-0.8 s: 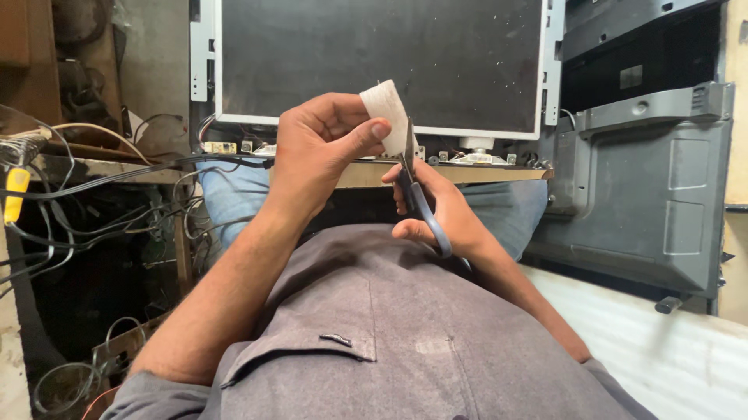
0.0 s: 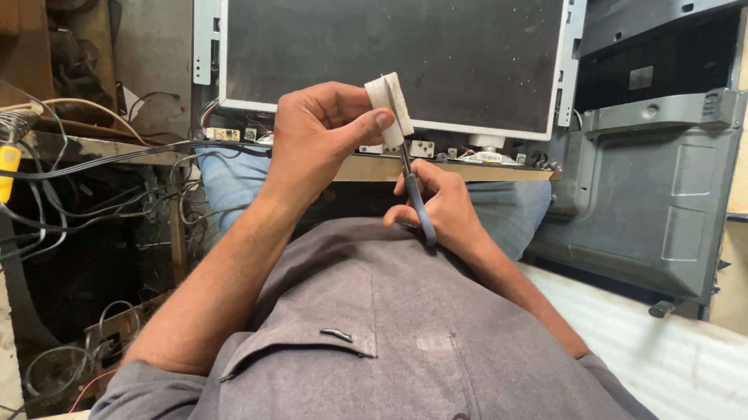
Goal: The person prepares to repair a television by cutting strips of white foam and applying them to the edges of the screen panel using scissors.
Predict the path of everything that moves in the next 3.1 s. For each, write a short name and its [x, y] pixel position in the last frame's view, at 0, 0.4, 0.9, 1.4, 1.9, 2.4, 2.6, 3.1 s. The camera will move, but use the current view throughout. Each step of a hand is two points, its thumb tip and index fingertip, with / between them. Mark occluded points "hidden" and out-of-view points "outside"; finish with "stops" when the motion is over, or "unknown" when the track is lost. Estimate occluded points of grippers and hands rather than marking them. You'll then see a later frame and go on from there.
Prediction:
blue-handled scissors: [408, 173] [417, 166] [464, 154] [479, 155] [478, 152] [478, 152] stops
white foam strip: [382, 113] [401, 139] [346, 42] outside outside outside outside outside
left hand: [386, 113]/[384, 102] [401, 138]/[401, 132] [341, 56]/[339, 25] unknown
right hand: [382, 220]/[404, 195] [385, 208]/[403, 184] [431, 194]/[443, 164] [470, 186]/[484, 145] [472, 177]/[478, 145] [470, 177]/[478, 145] [470, 177]/[478, 146] [467, 181]/[476, 151]

